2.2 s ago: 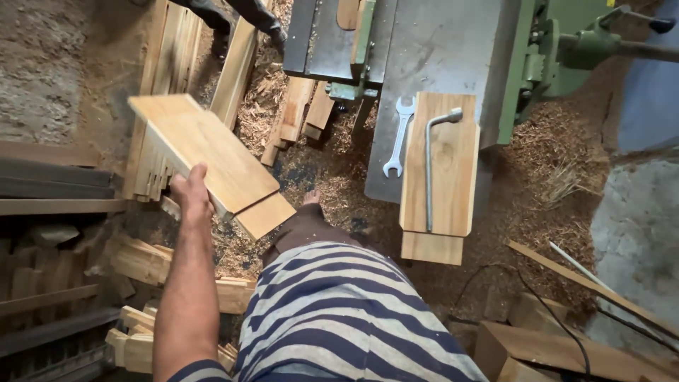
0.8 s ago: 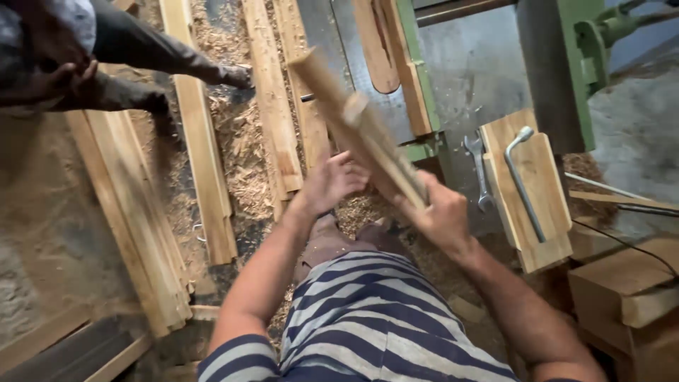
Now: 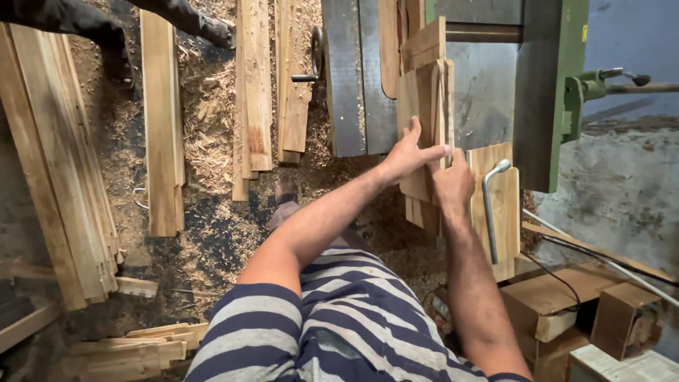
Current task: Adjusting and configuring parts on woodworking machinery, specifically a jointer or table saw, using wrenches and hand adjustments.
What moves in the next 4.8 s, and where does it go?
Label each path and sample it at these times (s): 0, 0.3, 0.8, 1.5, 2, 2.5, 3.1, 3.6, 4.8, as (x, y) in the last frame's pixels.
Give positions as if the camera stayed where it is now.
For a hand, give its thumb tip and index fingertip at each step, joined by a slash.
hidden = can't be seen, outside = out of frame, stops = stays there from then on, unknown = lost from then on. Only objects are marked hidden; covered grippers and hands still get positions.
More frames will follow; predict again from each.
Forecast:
wooden board with tenoned ends: (426, 122) (427, 115) (427, 109) (427, 101) (427, 93) (428, 85) (427, 82) (423, 104) (480, 210)
left hand: (447, 151)/(409, 118) (447, 143)/(410, 110) (446, 134)/(409, 104) (447, 127)/(407, 97) (446, 116)/(406, 87) (446, 107)/(406, 77) (444, 102)/(406, 74) (441, 122)/(403, 94) (483, 235)/(497, 177)
right hand: (429, 152)/(447, 152) (427, 146)/(446, 144) (426, 141)/(446, 138) (426, 135)/(446, 133) (424, 125)/(446, 122) (425, 117)/(446, 115) (425, 114)/(446, 110) (422, 130)/(442, 126) (490, 210)/(482, 190)

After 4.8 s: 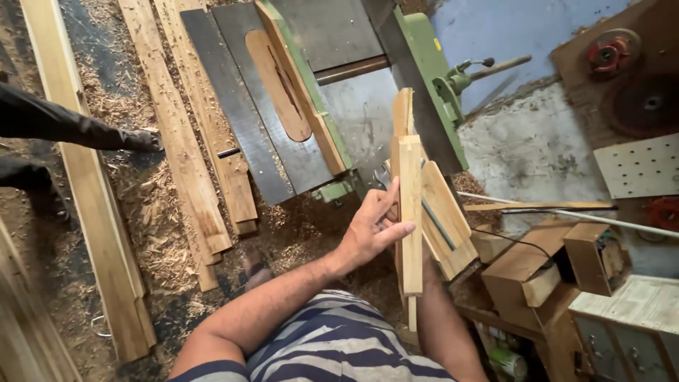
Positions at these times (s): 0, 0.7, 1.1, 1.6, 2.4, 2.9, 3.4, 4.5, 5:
wooden board with tenoned ends: (408, 210) (385, 230) (351, 233) (331, 229) (329, 219) (323, 219) (323, 218) (271, 197) (260, 168)
left hand: (408, 229)/(398, 179) (391, 225)/(360, 163) (357, 223)/(329, 184) (324, 214)/(297, 191) (311, 206)/(290, 190) (313, 206)/(283, 178) (313, 210)/(283, 180) (252, 215)/(246, 200) (239, 181)/(220, 171)
right hand: (422, 207)/(412, 194) (389, 234)/(376, 230) (349, 268)/(346, 260) (343, 247)/(341, 257) (318, 237)/(314, 243) (345, 264)/(338, 270) (371, 252)/(361, 258) (328, 242)/(323, 243) (313, 222)/(308, 225)

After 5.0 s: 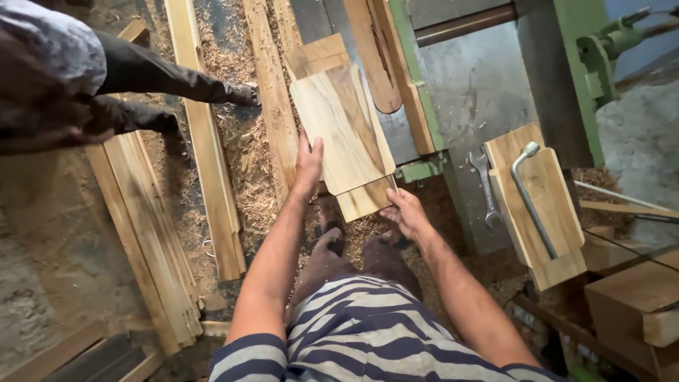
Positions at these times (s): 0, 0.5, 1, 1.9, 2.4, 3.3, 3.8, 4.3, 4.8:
wooden board with tenoned ends: (342, 127) (336, 115) (336, 115) (336, 115) (336, 115) (336, 115) (336, 115) (344, 135) (426, 143)
left hand: (320, 139)/(304, 126) (424, 140)/(443, 123) (420, 149)/(425, 135) (429, 160)/(426, 153) (429, 159)/(425, 151) (432, 165)/(426, 156) (417, 159)/(434, 147) (312, 138)/(317, 143) (421, 153)/(403, 135)
right hand: (390, 190)/(384, 192) (421, 181)/(427, 172) (403, 174)/(402, 176) (411, 180)/(411, 177) (410, 180)/(415, 178) (400, 181)/(402, 178) (401, 185)/(404, 184) (397, 178)/(400, 176) (435, 203)/(455, 186)

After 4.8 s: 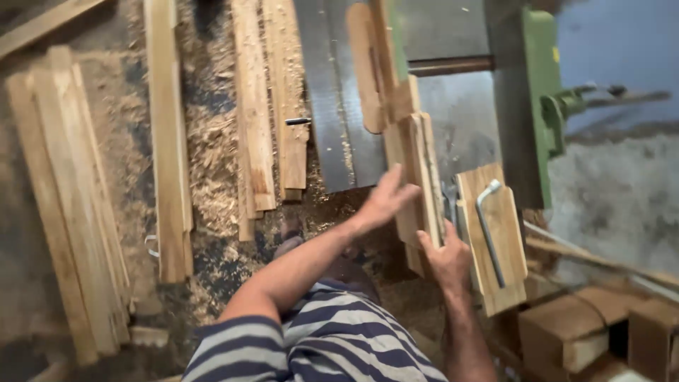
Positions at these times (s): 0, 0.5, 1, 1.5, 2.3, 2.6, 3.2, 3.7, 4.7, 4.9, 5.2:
wooden board with tenoned ends: (417, 176) (407, 145) (403, 116) (402, 108) (413, 183) (434, 215) (447, 232) (450, 239) (436, 240) stops
left hand: (409, 183)/(392, 163) (426, 161)/(389, 136) (421, 127)/(383, 109) (418, 119)/(381, 103) (418, 196)/(393, 177) (392, 195)/(401, 181) (454, 249)/(442, 192) (461, 245)/(445, 183) (440, 228)/(418, 160) (440, 230)/(419, 160) (441, 226)/(431, 166)
right hand: (419, 233)/(437, 219) (411, 196)/(439, 173) (406, 167)/(433, 134) (406, 158)/(432, 127) (416, 225)/(449, 201) (454, 243)/(459, 224) (430, 265)/(429, 260) (428, 267)/(428, 268) (421, 269)/(419, 266) (422, 267)/(419, 265) (428, 266)/(417, 270)

